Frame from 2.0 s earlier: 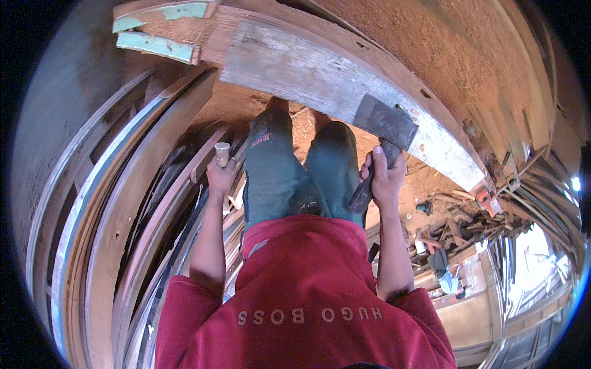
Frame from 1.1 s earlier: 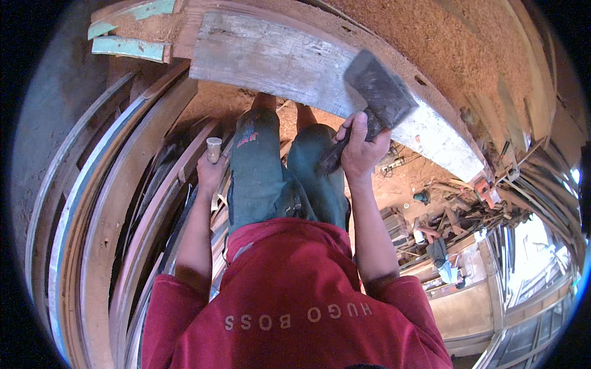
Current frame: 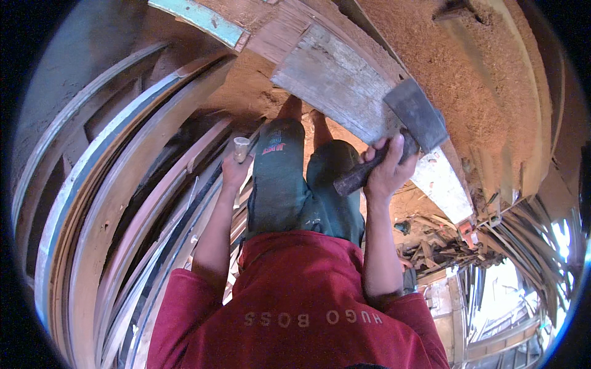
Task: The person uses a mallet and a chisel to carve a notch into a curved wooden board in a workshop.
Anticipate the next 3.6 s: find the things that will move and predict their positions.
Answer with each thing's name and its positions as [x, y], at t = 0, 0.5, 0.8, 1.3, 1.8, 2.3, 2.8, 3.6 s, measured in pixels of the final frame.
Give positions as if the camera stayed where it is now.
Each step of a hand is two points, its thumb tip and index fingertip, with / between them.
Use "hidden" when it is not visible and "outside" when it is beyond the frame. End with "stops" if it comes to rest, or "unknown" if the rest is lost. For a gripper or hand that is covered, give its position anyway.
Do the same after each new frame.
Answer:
dark steel hatchet used as a mallet: [406, 132] [399, 103] [370, 87] [371, 83] [354, 78] [372, 87] [356, 79] [333, 68]
right hand: [398, 133]/[394, 137] [384, 108]/[383, 110] [353, 96]/[356, 96] [344, 90]/[348, 91] [341, 89]/[346, 89] [345, 97]/[345, 99] [333, 91]/[340, 94] [319, 79]/[327, 80]

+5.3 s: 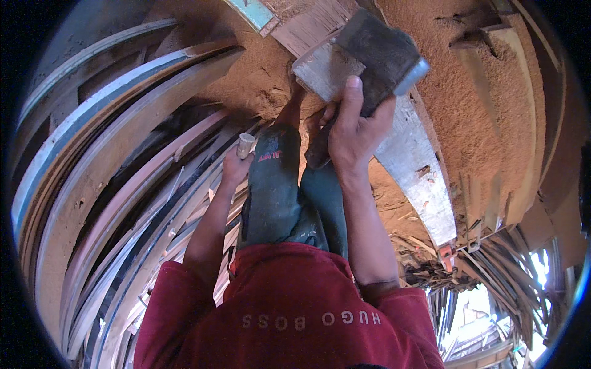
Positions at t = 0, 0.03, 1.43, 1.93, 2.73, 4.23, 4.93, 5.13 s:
dark steel hatchet used as a mallet: [376, 74] [380, 76] [397, 179] [385, 233] [453, 173] [434, 117] [413, 208] [412, 208]
chisel with wooden handle: [244, 149] [243, 148] [322, 119] [410, 153] [299, 152] [287, 165] [420, 145] [420, 142]
left hand: [253, 155]/[246, 146] [253, 154]/[246, 145] [368, 121]/[363, 78] [442, 187]/[441, 176] [315, 160]/[304, 148] [299, 167]/[289, 156] [434, 183]/[445, 162] [434, 182]/[445, 161]
right hand: [355, 78]/[362, 82] [355, 79]/[361, 82] [375, 193]/[390, 187] [381, 202]/[382, 198] [423, 198]/[427, 152] [409, 129]/[406, 125] [404, 213]/[399, 207] [403, 217]/[397, 205]

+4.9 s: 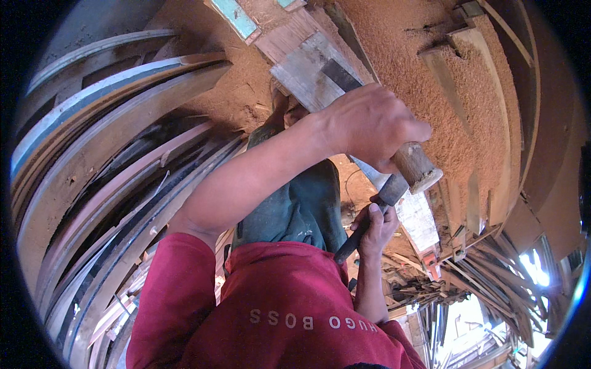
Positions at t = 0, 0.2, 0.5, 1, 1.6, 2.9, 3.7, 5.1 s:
dark steel hatchet used as a mallet: [386, 198] [384, 198] [391, 201] [478, 313] [447, 234] [410, 182] [412, 184] [457, 221]
chisel with wooden handle: [380, 126] [380, 124] [378, 124] [382, 120] [378, 119] [380, 112] [238, 14] [377, 111]
left hand: [398, 161]/[405, 139] [398, 160]/[404, 138] [392, 166]/[401, 139] [393, 159]/[398, 128] [390, 158]/[392, 129] [380, 134]/[382, 127] [292, 17]/outside [390, 149]/[395, 127]
right hand: [377, 202]/[372, 200] [375, 204]/[370, 198] [387, 209]/[380, 197] [457, 285]/[450, 247] [414, 227]/[409, 226] [391, 182]/[391, 187] [394, 181]/[393, 185] [416, 224]/[416, 224]

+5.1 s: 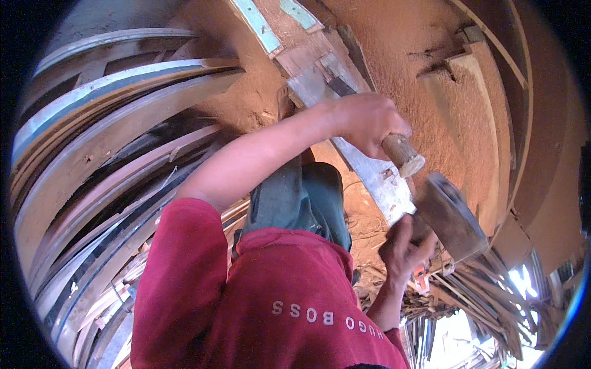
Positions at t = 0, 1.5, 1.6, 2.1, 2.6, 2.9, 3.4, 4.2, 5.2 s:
dark steel hatchet used as a mallet: [441, 221] [410, 183] [410, 182] [409, 183] [410, 184] [411, 182] [413, 179] [506, 154] [555, 165]
chisel with wooden handle: [377, 126] [362, 120] [357, 120] [290, 65] [262, 30] [305, 47] [310, 55] [310, 16] [311, 14]
left hand: [385, 158]/[390, 140] [370, 147]/[372, 142] [371, 148]/[373, 143] [327, 77]/[318, 58] outside outside outside/[303, 4] [331, 7]/[319, 7] [338, 12]/[327, 13]
right hand: [406, 223]/[405, 224] [396, 178]/[391, 183] [394, 178]/[389, 183] [395, 179]/[389, 184] [398, 180]/[392, 182] [399, 179]/[393, 182] [398, 175]/[393, 179] [393, 3]/outside outside

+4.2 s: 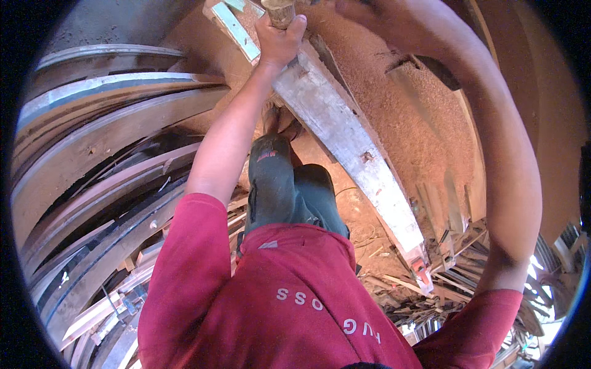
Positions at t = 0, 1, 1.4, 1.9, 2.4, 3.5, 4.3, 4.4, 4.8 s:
dark steel hatchet used as a mallet: [438, 70] [471, 49] [321, 1] [362, 127] [360, 150] stops
chisel with wooden handle: [282, 23] [283, 21] [280, 24] [279, 34] [286, 114] [216, 65] [214, 76] [216, 76] [271, 60]
left hand: [297, 14]/[288, 15] [303, 17]/[295, 20] [296, 17]/[291, 16] outside/[269, 4] [304, 114]/[303, 97] [189, 37]/[188, 48] [197, 48]/[193, 60] [201, 44]/[197, 54] [293, 69]/[278, 58]
right hand: outside outside [328, 14]/[342, 3] [350, 142]/[355, 148] [340, 161]/[347, 164] [342, 164]/[346, 167] [337, 158]/[345, 159] stops

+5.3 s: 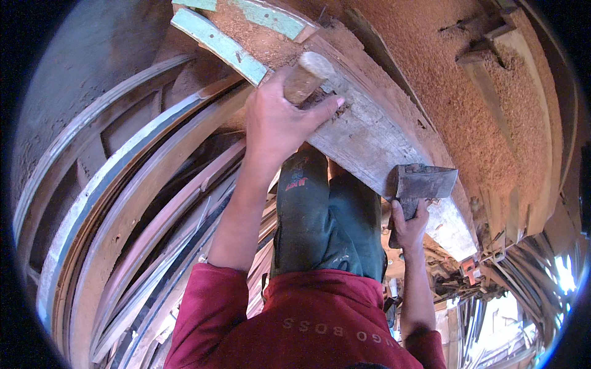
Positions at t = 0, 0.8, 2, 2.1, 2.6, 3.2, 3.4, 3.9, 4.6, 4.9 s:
dark steel hatchet used as a mallet: [421, 186] [386, 134] [367, 184] [342, 174] [345, 163] [330, 193] [367, 154] [434, 137] [383, 137] [432, 50]
chisel with wooden handle: [297, 88] [275, 140] [281, 148] [281, 147] [276, 148] [262, 146] [272, 143] [267, 132] [265, 130] [262, 128]
left hand: [323, 96]/[309, 78] [306, 137]/[291, 119] [308, 141]/[294, 120] [308, 142]/[294, 120] [304, 141]/[294, 127] [290, 148]/[288, 119] [293, 144]/[291, 120] [295, 126]/[289, 113] [292, 123]/[287, 112] [290, 121]/[285, 112]
right hand: [392, 203]/[401, 198] [395, 147]/[378, 156] [369, 218]/[378, 171] [358, 215]/[366, 173] [364, 209]/[364, 168] [356, 208]/[349, 177] [381, 194]/[381, 168] [435, 168]/[443, 147] [415, 147]/[405, 132] [411, 80]/[412, 66]

